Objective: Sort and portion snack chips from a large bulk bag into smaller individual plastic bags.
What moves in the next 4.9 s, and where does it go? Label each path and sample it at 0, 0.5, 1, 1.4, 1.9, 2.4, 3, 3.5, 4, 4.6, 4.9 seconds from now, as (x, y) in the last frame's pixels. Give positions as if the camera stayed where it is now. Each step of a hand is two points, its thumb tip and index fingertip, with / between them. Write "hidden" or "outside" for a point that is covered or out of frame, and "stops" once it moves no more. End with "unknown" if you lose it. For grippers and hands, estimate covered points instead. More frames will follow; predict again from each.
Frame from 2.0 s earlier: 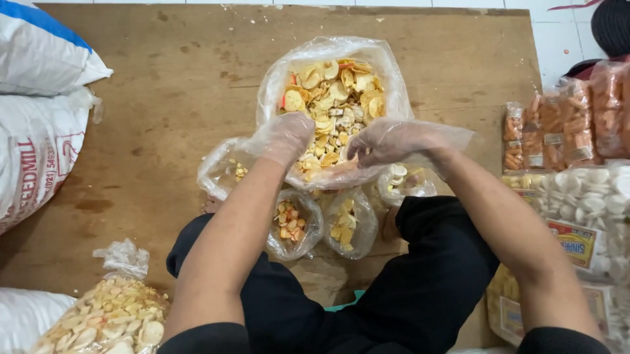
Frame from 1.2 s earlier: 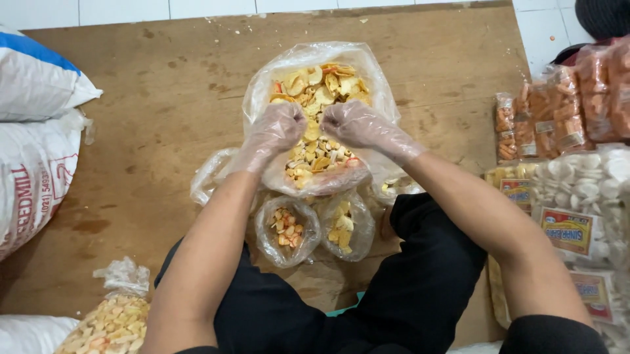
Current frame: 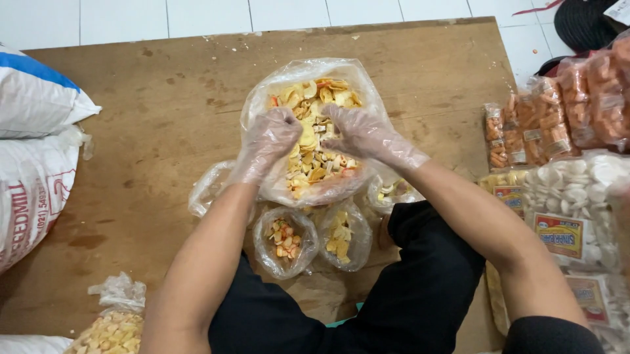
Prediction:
yellow chip: (306, 136) (319, 136) (326, 135) (324, 131) (324, 129) (339, 169) hidden hidden hidden hidden hidden
yellow chip: hidden hidden hidden hidden hidden hidden hidden hidden hidden (334, 125) (329, 137)
left hand: (301, 132)/(302, 136) (318, 131)/(318, 136) (318, 135)/(316, 137) (318, 137)/(315, 136) (319, 138)/(319, 137) (278, 140)/(283, 144) (288, 165)/(290, 170) (288, 182)/(283, 183) (296, 167)/(296, 171) (316, 138)/(320, 145) (333, 128)/(321, 147)
right hand: (322, 148)/(324, 122) (312, 161)/(325, 129) (314, 155)/(327, 133) (315, 148)/(344, 142) (323, 143)/(329, 137) (350, 176)/(340, 173) (368, 165)/(355, 156) (383, 131)/(371, 120) (372, 154)/(361, 147) (339, 173)/(338, 134) (326, 167)/(315, 119)

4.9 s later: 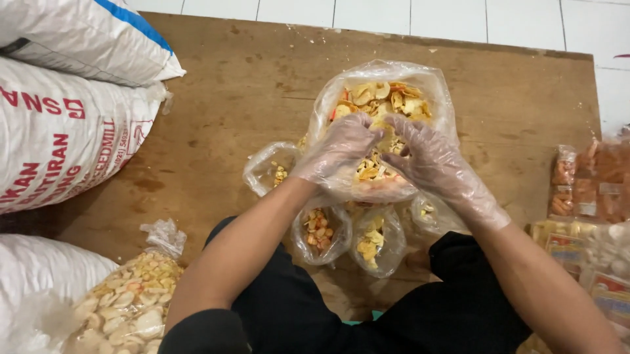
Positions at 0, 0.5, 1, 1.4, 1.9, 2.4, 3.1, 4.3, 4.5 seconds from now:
yellow chip: (386, 133) (401, 136) (412, 134) (409, 182) (406, 233) hidden hidden hidden hidden
round yellow chip: hidden (387, 124) (388, 118) (364, 94) (316, 127) (343, 145) (410, 197) hidden hidden
left hand: (392, 125)/(374, 142) (401, 123)/(385, 138) (390, 126)/(382, 127) (356, 95)/(358, 91) (313, 126)/(316, 127) (344, 148)/(339, 138) (363, 156)/(376, 154) (367, 137)/(364, 139) (391, 147)/(384, 153)
right hand: (377, 159)/(378, 112) (380, 145)/(385, 128) (396, 155)/(397, 126) (411, 149)/(398, 151) (411, 237)/(403, 230) (404, 222)/(391, 215) (420, 199)/(406, 190) (403, 154)/(389, 143) (392, 157)/(388, 150)

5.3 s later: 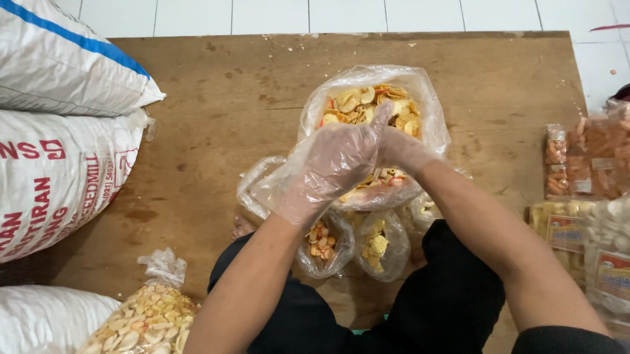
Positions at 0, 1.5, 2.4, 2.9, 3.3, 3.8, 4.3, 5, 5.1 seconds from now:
left hand: (371, 156)/(361, 130) (377, 159)/(376, 156) (332, 181)/(334, 181) (328, 174)/(328, 182) (330, 174)/(330, 182) (328, 176)/(328, 184) (327, 168)/(327, 178) (357, 163)/(346, 169) (359, 160)/(348, 168)
right hand: (364, 155)/(366, 165) (407, 166)/(406, 164) (409, 146)/(402, 139) (371, 174)/(365, 181) (375, 171)/(373, 173) (383, 170)/(382, 166) (429, 172)/(425, 166) (390, 175)/(385, 159) (373, 177)/(370, 163)

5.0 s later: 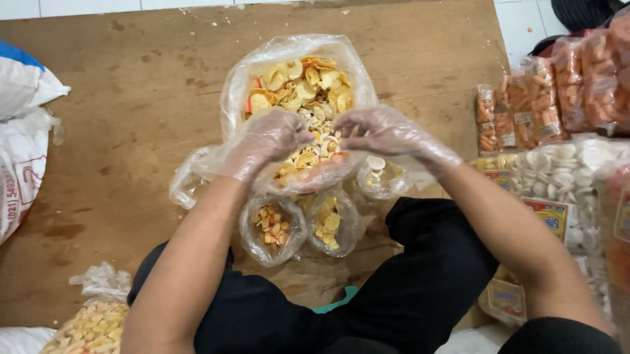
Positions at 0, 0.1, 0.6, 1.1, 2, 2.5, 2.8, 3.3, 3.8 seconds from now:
left hand: (308, 144)/(298, 151) (310, 141)/(299, 150) (298, 137)/(284, 151) (307, 137)/(294, 148) (284, 144)/(287, 149) (287, 137)/(289, 138) (287, 133)/(288, 138) (283, 131)/(283, 148) (271, 129)/(263, 140)
right hand: (341, 153)/(335, 136) (325, 157)/(321, 142) (296, 141)/(308, 144) (302, 142)/(309, 142) (423, 152)/(407, 139) (349, 145)/(342, 142) (346, 135)/(348, 136) (344, 136)/(345, 140) (349, 134)/(351, 139)

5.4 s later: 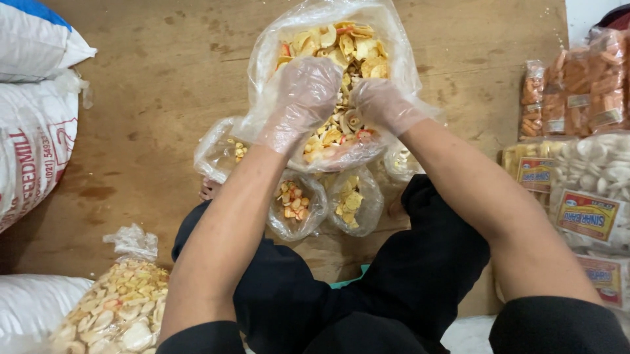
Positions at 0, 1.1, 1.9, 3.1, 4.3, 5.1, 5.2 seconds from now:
round white chip: hidden (374, 92) (424, 143) (424, 143) hidden hidden hidden
left hand: (326, 87)/(333, 80) (310, 104)/(308, 114) (347, 109)/(334, 113) (358, 107)/(327, 124) (341, 137)/(336, 141) (325, 118)/(322, 124) (317, 118)/(313, 121)
right hand: (345, 115)/(362, 116) (387, 90)/(391, 93) (443, 104)/(438, 92) (450, 135)/(442, 116) (372, 135)/(370, 129) (364, 123)/(360, 127) (363, 122)/(360, 125)

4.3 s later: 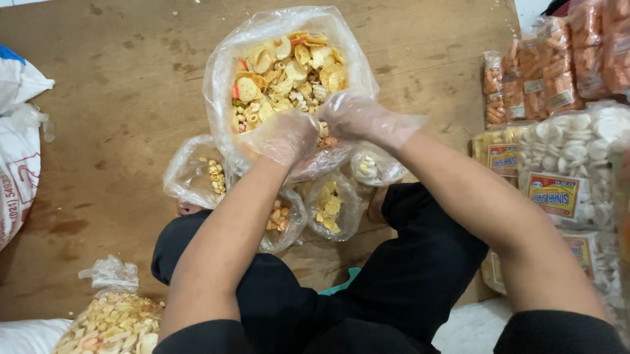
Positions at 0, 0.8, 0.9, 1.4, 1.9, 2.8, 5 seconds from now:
left hand: (307, 137)/(304, 141) (289, 120)/(288, 126) (281, 120)/(279, 124) (271, 121)/(271, 129) (312, 112)/(300, 114) (282, 123)/(283, 130) (272, 147)/(281, 135)
right hand: (338, 131)/(336, 126) (331, 121)/(327, 125) (330, 120)/(327, 124) (369, 133)/(360, 123) (345, 113)/(332, 99) (412, 132)/(404, 123) (404, 113)/(401, 105)

